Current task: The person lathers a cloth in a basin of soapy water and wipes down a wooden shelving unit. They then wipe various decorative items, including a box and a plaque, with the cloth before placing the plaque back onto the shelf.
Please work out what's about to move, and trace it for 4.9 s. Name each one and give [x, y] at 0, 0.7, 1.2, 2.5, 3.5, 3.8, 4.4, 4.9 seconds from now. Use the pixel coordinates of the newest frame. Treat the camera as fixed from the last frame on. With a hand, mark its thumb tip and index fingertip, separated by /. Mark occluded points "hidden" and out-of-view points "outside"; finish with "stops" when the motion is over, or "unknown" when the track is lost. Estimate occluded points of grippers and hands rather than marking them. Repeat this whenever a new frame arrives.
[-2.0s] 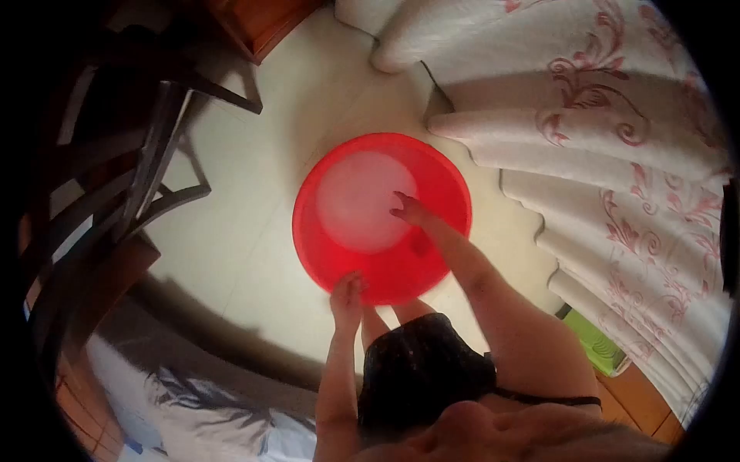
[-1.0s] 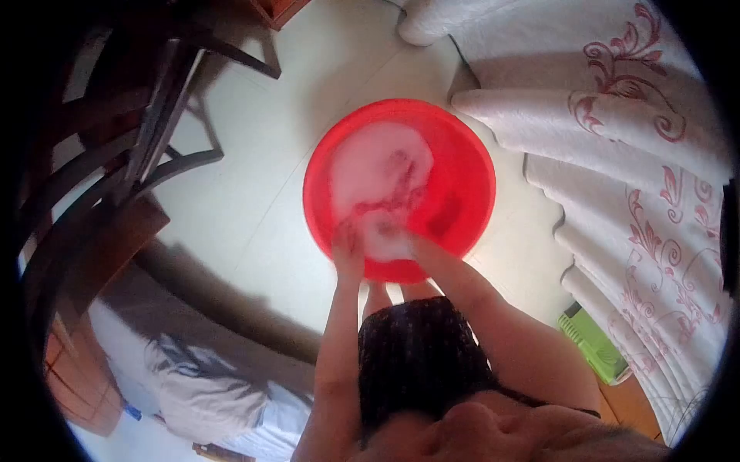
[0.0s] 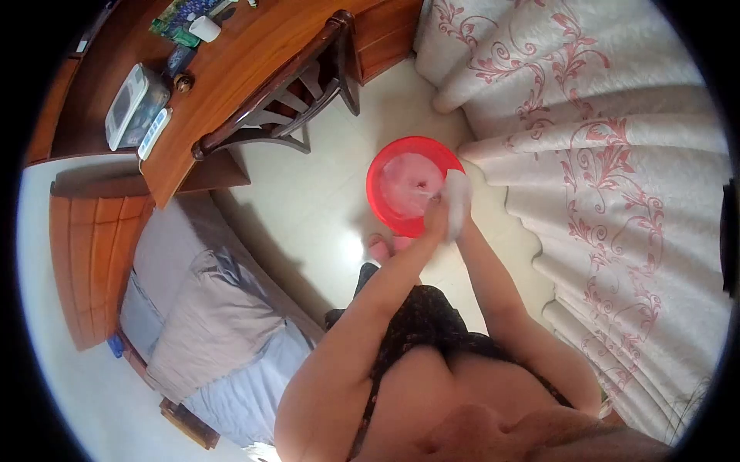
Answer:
white cloth: [452, 202] [467, 191] [478, 211] [46, 194] hidden hidden hidden hidden
right hand: [446, 184]/[441, 184] [523, 175]/[506, 185] [533, 184]/[516, 184] [33, 201]/[36, 190] unknown

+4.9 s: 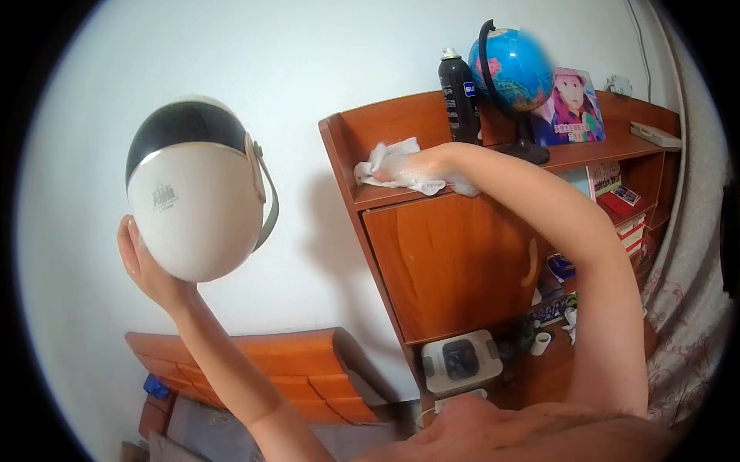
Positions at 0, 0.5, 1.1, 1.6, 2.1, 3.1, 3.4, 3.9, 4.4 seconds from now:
white cloth: [399, 165] [382, 186] [387, 171] [435, 168] [444, 188] [545, 177] [482, 182] [534, 179] [504, 165]
white and black egg-shaped box: [194, 188] [232, 167] [220, 155] [336, 104] [413, 98] [405, 121] [398, 124] [393, 125] [402, 125]
left hand: [132, 219]/[146, 212] [168, 196]/[175, 187] [168, 188]/[170, 173] [237, 115]/[238, 113] [361, 89]/[352, 90] [371, 119]/[357, 121] [354, 137]/[351, 138] [351, 129]/[336, 135] [356, 152]/[335, 140]
right hand: [383, 175]/[388, 178] [405, 211]/[416, 214] [362, 187]/[372, 186] [422, 184]/[407, 176] [453, 208]/[459, 204] [548, 179]/[535, 167] [493, 204]/[483, 198] [540, 194]/[531, 183] [503, 155]/[488, 137]

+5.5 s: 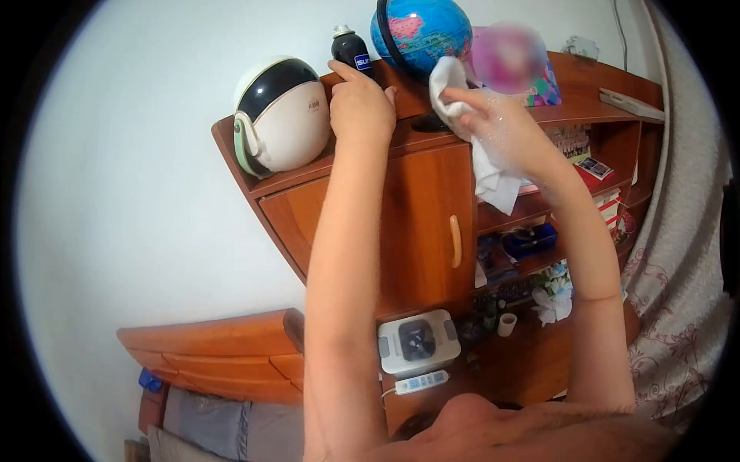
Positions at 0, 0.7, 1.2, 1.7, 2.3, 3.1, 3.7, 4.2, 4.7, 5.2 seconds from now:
white cloth: [472, 133] [384, 151] [396, 159] [539, 206] [585, 168] [468, 142] [409, 148] [534, 133] [593, 129] [574, 99]
black spray can: [356, 67] [252, 55] [308, 48] [351, 68] [351, 86] stops
blue globe on black stand: [421, 33] [421, 33] [421, 33] [421, 33] [423, 32] outside outside outside [403, 35] [425, 33]
left hand: [389, 94]/[329, 67] [286, 58]/[224, 48] [340, 67]/[276, 48] [380, 97]/[324, 57] [449, 112]/[423, 108] [392, 33]/[387, 34] [369, 53]/[365, 52] [409, 55]/[404, 55] [434, 100]/[423, 92] [475, 98]/[460, 101]
right hand: [467, 115]/[448, 92] [342, 154]/[354, 168] [355, 150]/[353, 150] [538, 190]/[522, 181] [584, 135]/[573, 126] [411, 123]/[412, 133] [413, 157]/[385, 152] [545, 137]/[529, 134] [592, 120]/[582, 111] [569, 80]/[570, 84]

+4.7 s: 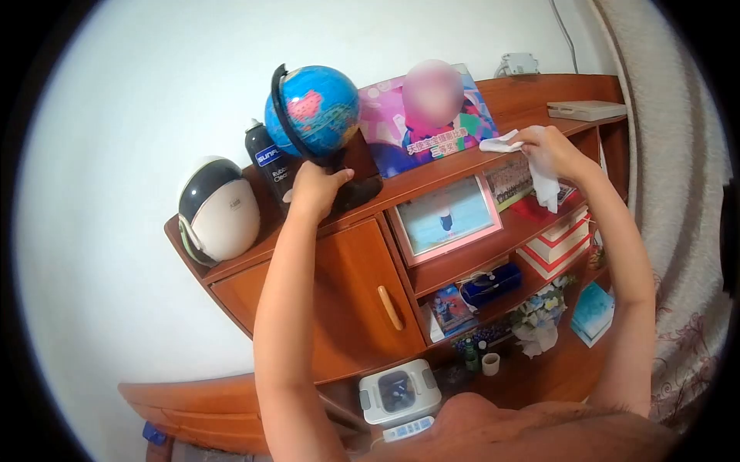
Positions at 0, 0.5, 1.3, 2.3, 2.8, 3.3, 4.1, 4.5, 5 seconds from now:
white cloth: [530, 158] [513, 125] [575, 149] [408, 378] [311, 403] [306, 356] [335, 403] [384, 415] [468, 350]
colorful photo plaque: [427, 118] [427, 118] [476, 146] [400, 324] [405, 351] [382, 370] [366, 354] [376, 355] [346, 366]
left hand: [349, 173]/[340, 165] [374, 170]/[359, 176] [456, 173]/[451, 162] [387, 404]/[378, 379] [372, 410]/[369, 395] [357, 424]/[352, 386] [299, 407]/[323, 377] [304, 400]/[317, 381] [284, 418]/[284, 393]
right hand: [527, 148]/[514, 141] [505, 107]/[507, 110] [559, 107]/[551, 104] [354, 413]/[330, 385] [339, 414]/[309, 386] [319, 406]/[285, 367] [341, 450]/[306, 425] [391, 446]/[363, 441] [473, 343]/[461, 307]

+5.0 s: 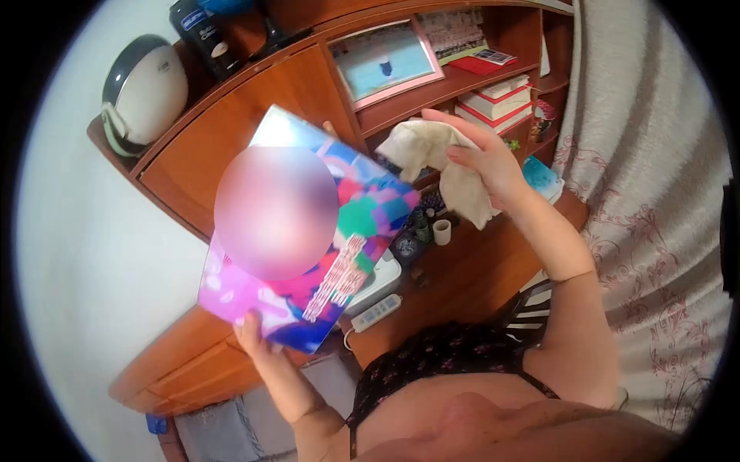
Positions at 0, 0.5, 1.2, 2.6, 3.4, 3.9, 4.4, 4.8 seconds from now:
white cloth: [442, 162] [418, 196] [392, 211] [330, 252] [360, 196] [364, 153] [356, 190] [354, 147]
colorful photo plaque: [301, 229] [328, 267] [342, 284] [292, 219] [282, 234] [277, 233] [279, 231] [286, 227]
left hand: [247, 313]/[240, 284] [278, 335]/[262, 305] [298, 336]/[278, 307] [258, 308]/[246, 281] [263, 348]/[241, 315] [259, 346]/[234, 315] [258, 342]/[235, 313] [263, 328]/[244, 300]
right hand: [447, 151]/[425, 114] [433, 154]/[389, 133] [361, 201]/[363, 182] [324, 284]/[320, 271] [358, 217]/[345, 205] [357, 213]/[341, 192] [354, 223]/[342, 201] [344, 207]/[329, 182]

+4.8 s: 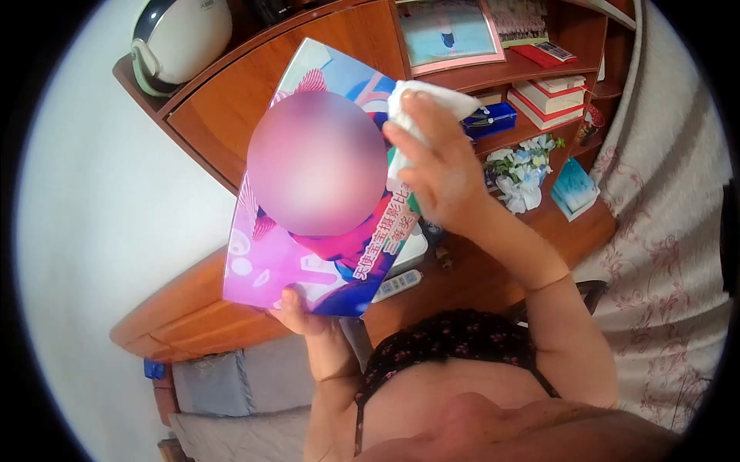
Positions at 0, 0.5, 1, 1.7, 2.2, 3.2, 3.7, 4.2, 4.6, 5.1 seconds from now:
white cloth: [422, 110] [375, 146] [347, 239] [444, 242] outside outside outside outside outside outside
colorful photo plaque: [326, 185] [367, 213] [389, 197] [395, 203] [391, 184] outside outside outside outside outside
left hand: [285, 291]/[268, 258] [322, 262]/[319, 236] [302, 248]/[326, 229] [298, 228]/[319, 216] [318, 217]/[316, 211] outside unknown
right hand: [400, 173]/[389, 143] [372, 189]/[356, 153] [358, 289]/[329, 257] [439, 285]/[413, 273] outside outside outside outside outside outside

